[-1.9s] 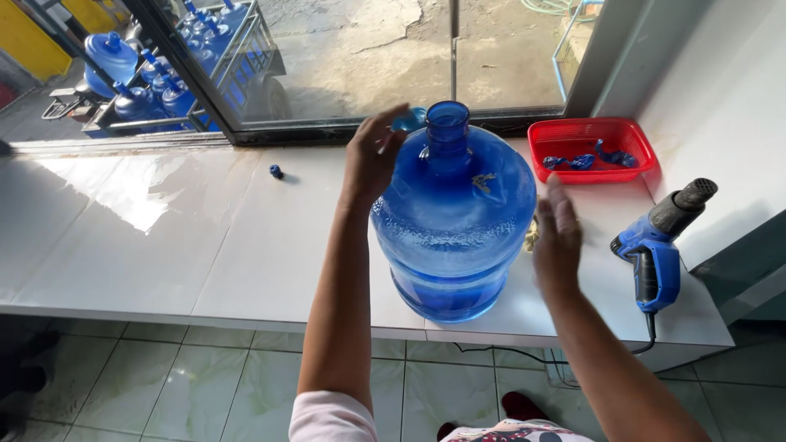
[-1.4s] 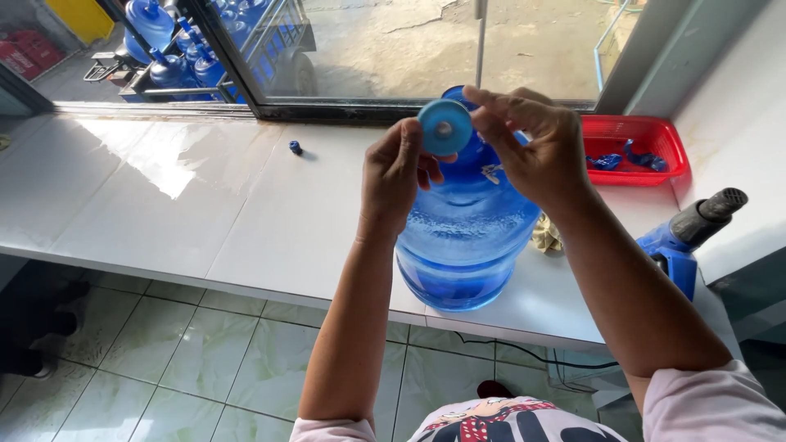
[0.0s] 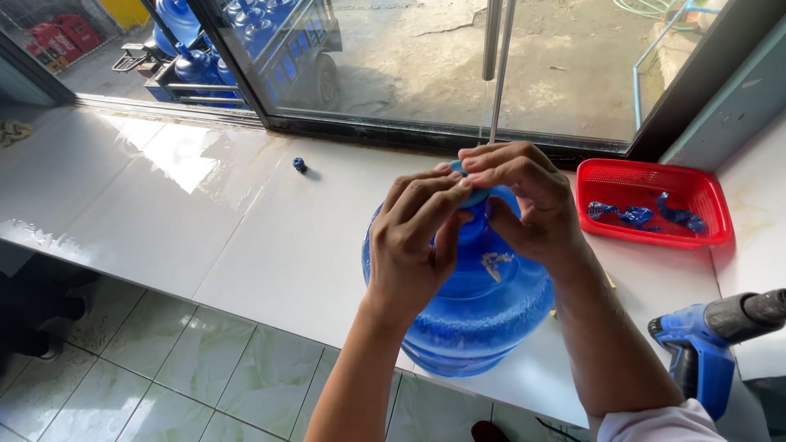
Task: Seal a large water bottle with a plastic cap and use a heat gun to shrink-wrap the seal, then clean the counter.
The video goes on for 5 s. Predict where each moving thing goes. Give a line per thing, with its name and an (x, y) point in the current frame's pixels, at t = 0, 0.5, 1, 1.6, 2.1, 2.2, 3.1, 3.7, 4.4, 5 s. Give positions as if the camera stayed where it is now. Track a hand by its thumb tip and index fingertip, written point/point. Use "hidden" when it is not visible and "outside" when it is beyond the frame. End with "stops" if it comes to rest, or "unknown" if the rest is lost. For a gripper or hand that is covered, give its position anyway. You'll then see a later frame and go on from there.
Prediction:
light blue bottle cap: (470, 184) (446, 187) (484, 204) (484, 204) (484, 204) (484, 204) (484, 204) (484, 204) (484, 204) hidden
blue shrink-wrap seal: hidden hidden hidden hidden hidden outside outside (454, 322) (391, 132) (424, 141)
left hand: (465, 207)/(472, 177) (465, 215)/(463, 182) (529, 258)/(537, 238) outside outside outside outside (417, 327)/(409, 246) (410, 150)/(413, 135) (424, 183)/(429, 167)
right hand: (480, 196)/(478, 183) (476, 195)/(473, 186) (517, 248)/(524, 214) outside outside outside outside (506, 309)/(482, 303) (430, 143)/(461, 141) (469, 169)/(454, 161)

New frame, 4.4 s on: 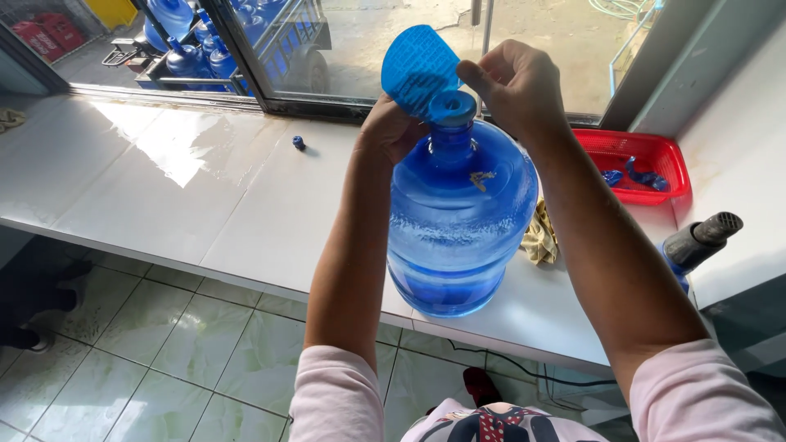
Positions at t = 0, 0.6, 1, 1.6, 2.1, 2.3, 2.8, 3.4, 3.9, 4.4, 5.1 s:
blue shrink-wrap seal: (420, 71) (452, 74) (454, 96) (465, 104) (430, 92) (430, 92) (430, 92) (430, 92) (430, 92) (430, 92) (441, 113)
blue and black heat gun: (688, 252) (688, 252) (688, 252) (688, 252) (688, 252) (688, 252) (643, 251) outside (688, 185) (678, 138) (777, 169)
left hand: (436, 87)/(437, 77) (453, 106)/(455, 98) (461, 134)/(454, 108) (464, 137)/(457, 111) (630, 248)/(647, 214) (664, 282)/(668, 250) (647, 284)/(614, 277) (727, 274)/(733, 251) (594, 226)/(621, 213) (422, 142)/(360, 92) (452, 134)/(436, 111)
right hand: (458, 72)/(481, 77) (490, 97)/(475, 96) (487, 127)/(475, 113) (485, 138)/(480, 121) (618, 248)/(632, 225) (667, 278)/(683, 259) (642, 310)/(638, 301) outside outside/(709, 249) (782, 258)/(705, 246) outside/(773, 212)

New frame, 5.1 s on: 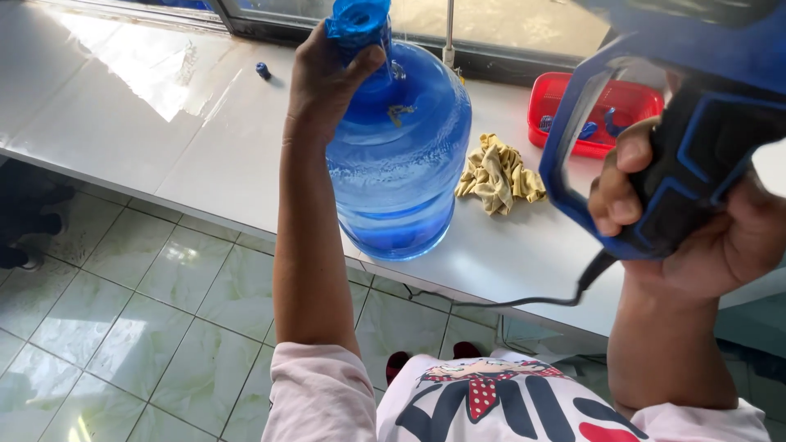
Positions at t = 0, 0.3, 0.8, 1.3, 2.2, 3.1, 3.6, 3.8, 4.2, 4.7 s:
blue and black heat gun: (694, 92) (635, 64) (606, 57) (604, 66) (609, 83) (611, 52) (613, 49) (614, 57) (602, 73) (595, 58)
left hand: (380, 54)/(369, 30) (385, 58)/(374, 34) (385, 65)/(370, 34) (387, 70)/(374, 30) (339, 1)/outside outside outside outside outside outside
right hand: (752, 197)/(673, 138) (723, 158)/(629, 141) (705, 142)/(613, 122) (702, 143)/(619, 137) (688, 144)/(614, 141) (717, 111)/(623, 117) (716, 111)/(627, 122) (717, 123)/(627, 130) (691, 134)/(611, 134) (687, 126)/(605, 120)

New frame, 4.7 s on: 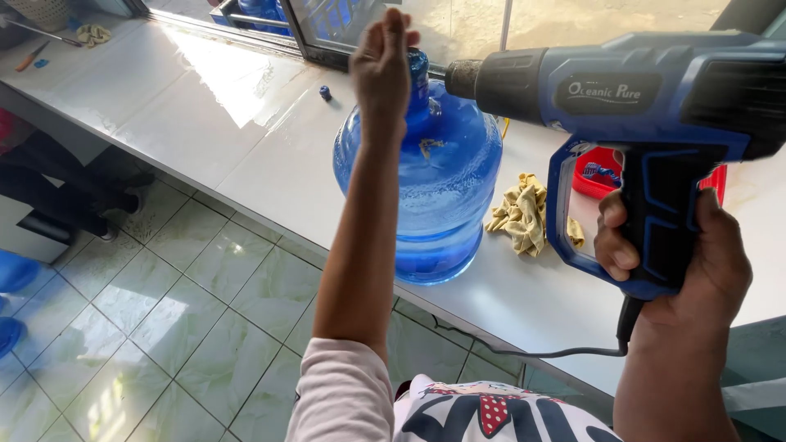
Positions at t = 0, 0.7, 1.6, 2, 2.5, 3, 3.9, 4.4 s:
large blue water bottle: (424, 179) (424, 179) (424, 179) (424, 179) (424, 179) (424, 179) (424, 179) (436, 152)
blue and black heat gun: (632, 125) (642, 134) (588, 191) (531, 217) (626, 234) (679, 264) (668, 262) (668, 262)
left hand: (393, 18)/(412, 22) (436, 68)/(442, 46) (350, 93)/(386, 67) (289, 128)/(327, 98) (507, 276)/(531, 264) (638, 318)/(628, 294) (578, 278)/(555, 244) (398, 196)/(356, 176)
right hand: (721, 200)/(640, 182) (718, 197)/(644, 195) (621, 288)/(567, 250) (544, 316)/(511, 279) (646, 326)/(599, 273) (670, 330)/(664, 314) (603, 284)/(627, 256) (506, 146)/(495, 131)

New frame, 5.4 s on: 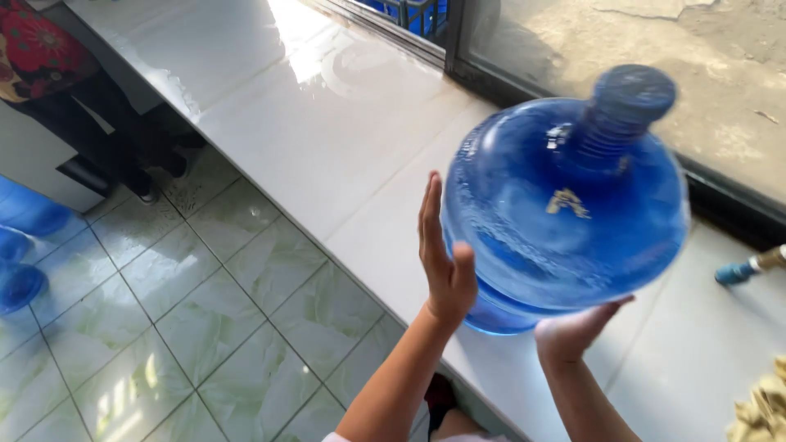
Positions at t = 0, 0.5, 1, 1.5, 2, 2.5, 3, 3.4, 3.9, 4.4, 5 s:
large blue water bottle: (559, 215) (425, 76) (421, 15) (427, 16) (404, 45) stops
yellow cloth: outside outside outside outside outside outside outside outside (684, 356) (691, 313) (667, 385)
pale khaki cloth: outside outside outside outside outside outside outside outside (703, 407) (700, 359) outside
left hand: (457, 243)/(445, 183) (434, 58)/(394, 17) outside outside (475, 133)/(472, 109) (718, 378)/(737, 352) outside outside (711, 404)/(711, 362) (709, 365)/(707, 325) (678, 440)/(682, 405)
right hand: (623, 298)/(619, 255) (477, 92)/(493, 82) (448, 20)/(477, 20) (442, 23)/(476, 26) (485, 147)/(503, 141) (709, 391)/(750, 386) outside outside (700, 412)/(738, 383) (705, 378)/(731, 339) outside/(713, 422)

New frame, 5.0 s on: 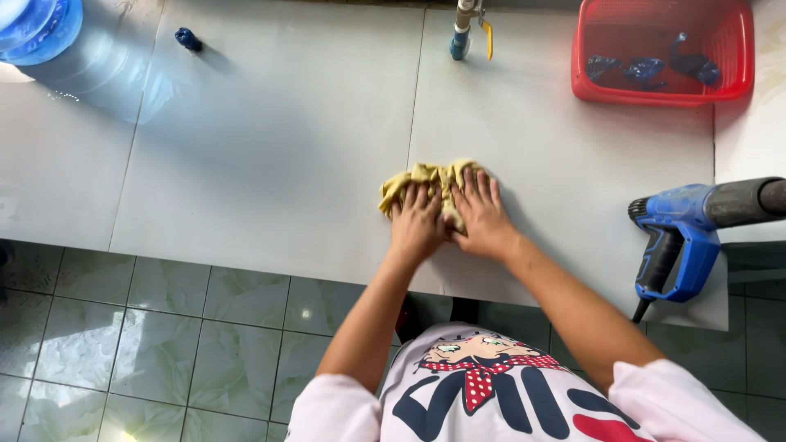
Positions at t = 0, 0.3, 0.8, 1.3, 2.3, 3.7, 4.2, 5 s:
yellow cloth: (425, 182) (437, 162) (457, 129) (379, 201) (347, 120) (336, 27) (333, 21) (338, 158)
pale khaki cloth: (447, 215) (457, 192) stops
left hand: (443, 216)/(438, 189) (411, 152)/(410, 142) (427, 158)/(427, 141) (356, 216)/(369, 191) (325, 140)/(326, 116) (320, 20)/(321, 18) (312, 14)/(314, 7) (287, 128)/(286, 116)
right hand: (451, 236)/(455, 187) (465, 174)/(468, 143) (495, 160)/(494, 129) (403, 222)/(393, 204) (345, 135)/(327, 124) (329, 13)/(323, 9) (329, 19)/(325, 3) (348, 129)/(368, 141)

